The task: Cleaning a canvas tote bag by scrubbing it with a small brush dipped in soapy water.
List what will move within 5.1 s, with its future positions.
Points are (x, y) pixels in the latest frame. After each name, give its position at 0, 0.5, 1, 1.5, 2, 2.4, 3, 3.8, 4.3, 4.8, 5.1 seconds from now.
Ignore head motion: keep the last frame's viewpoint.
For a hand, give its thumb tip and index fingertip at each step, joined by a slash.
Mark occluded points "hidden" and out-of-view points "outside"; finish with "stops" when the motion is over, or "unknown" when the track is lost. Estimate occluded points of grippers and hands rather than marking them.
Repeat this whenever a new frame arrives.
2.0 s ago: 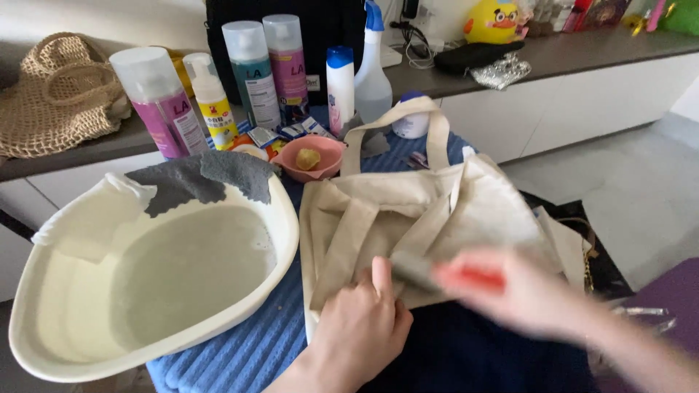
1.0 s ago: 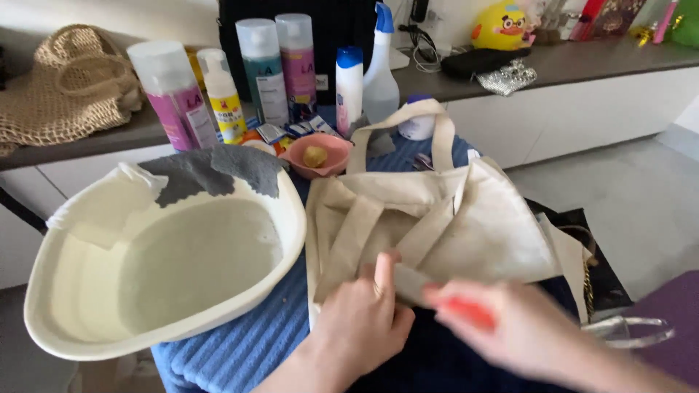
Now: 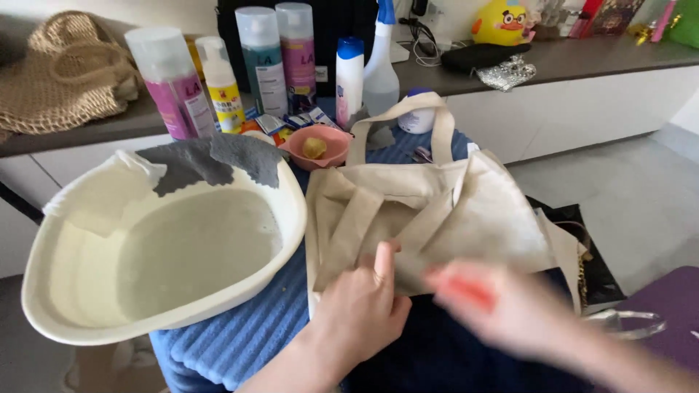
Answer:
red-handled white scrub brush: (439, 281) (455, 249) (445, 236) (469, 237) (402, 234) (430, 211) (457, 227) (450, 238) (226, 200) (182, 183) (186, 195)
cream and navy canvas tote bag: (437, 258) (436, 258) (436, 253) (441, 253) (444, 255) (443, 256) (436, 255) (409, 260) (413, 265) (424, 261) (426, 265)
left hand: (392, 293)/(391, 244) (395, 308)/(379, 265) (379, 318)/(374, 318) (375, 324)/(360, 278) (384, 320)/(378, 270) (379, 309)/(364, 297) (380, 333)/(364, 315) (360, 331)/(346, 335) (361, 330)/(350, 333) (365, 328)/(351, 333) (367, 331)/(350, 335)
right hand: (444, 293)/(429, 272) (460, 266)/(443, 254) (447, 260)/(436, 250) (471, 257)/(458, 240) (406, 279)/(430, 256) (443, 247)/(422, 219) (462, 267)/(460, 230) (453, 281)/(434, 238) (225, 202)/(248, 203) (200, 192)/(203, 183) (202, 203)/(228, 205)

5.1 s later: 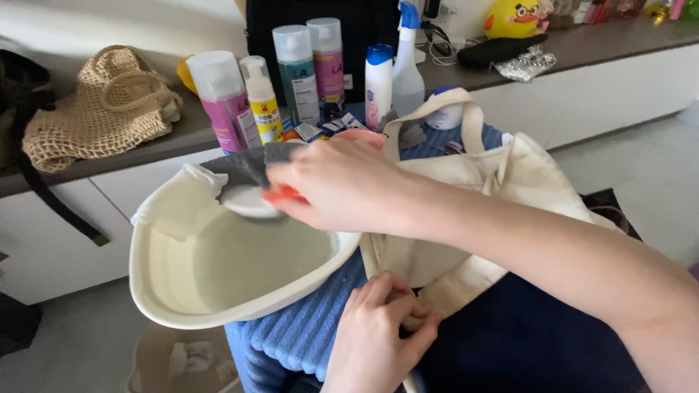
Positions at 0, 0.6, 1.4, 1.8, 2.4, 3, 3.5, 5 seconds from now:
red-handled white scrub brush: (269, 198) (445, 228) (528, 251) (523, 253) (504, 273) (488, 308) (530, 244) (532, 235)
cream and navy canvas tote bag: (487, 249) (478, 251) (480, 251) (481, 254) (477, 262) (477, 265) (482, 254) (486, 249)
left hand: (435, 315)/(419, 320) (436, 319)/(419, 313) (430, 321)/(420, 315) (428, 323)/(421, 318) (429, 324)/(420, 318) (431, 326)/(420, 322) (427, 326)/(420, 320) (428, 316)/(419, 304)
right hand: (284, 203)/(303, 205) (454, 248)/(418, 221) (534, 266)/(523, 255) (523, 282)/(513, 266) (506, 290)/(507, 286) (509, 327)/(498, 312) (529, 282)/(520, 272) (538, 266)/(524, 246)

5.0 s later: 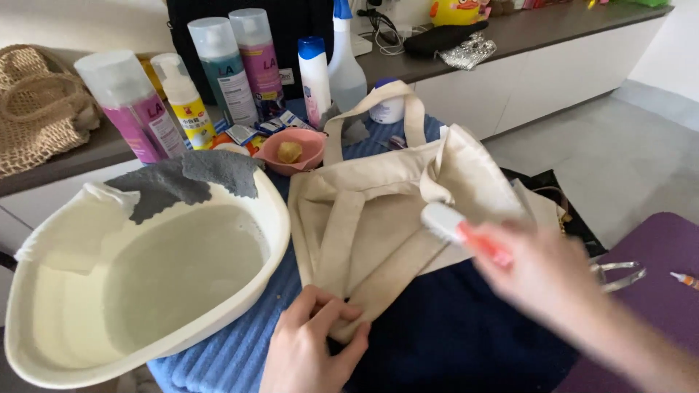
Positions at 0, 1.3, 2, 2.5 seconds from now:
red-handled white scrub brush: (464, 233) (482, 225) (519, 234) (542, 223)
cream and navy canvas tote bag: (421, 251) (417, 246) (430, 240) (447, 229)
left hand: (365, 326)/(356, 314) (361, 329)/(355, 308) (354, 197)/(357, 189) (383, 182)/(398, 172)
right hand: (470, 264)/(458, 244) (493, 238)/(484, 222) (522, 248)/(521, 232) (526, 236)/(533, 234)

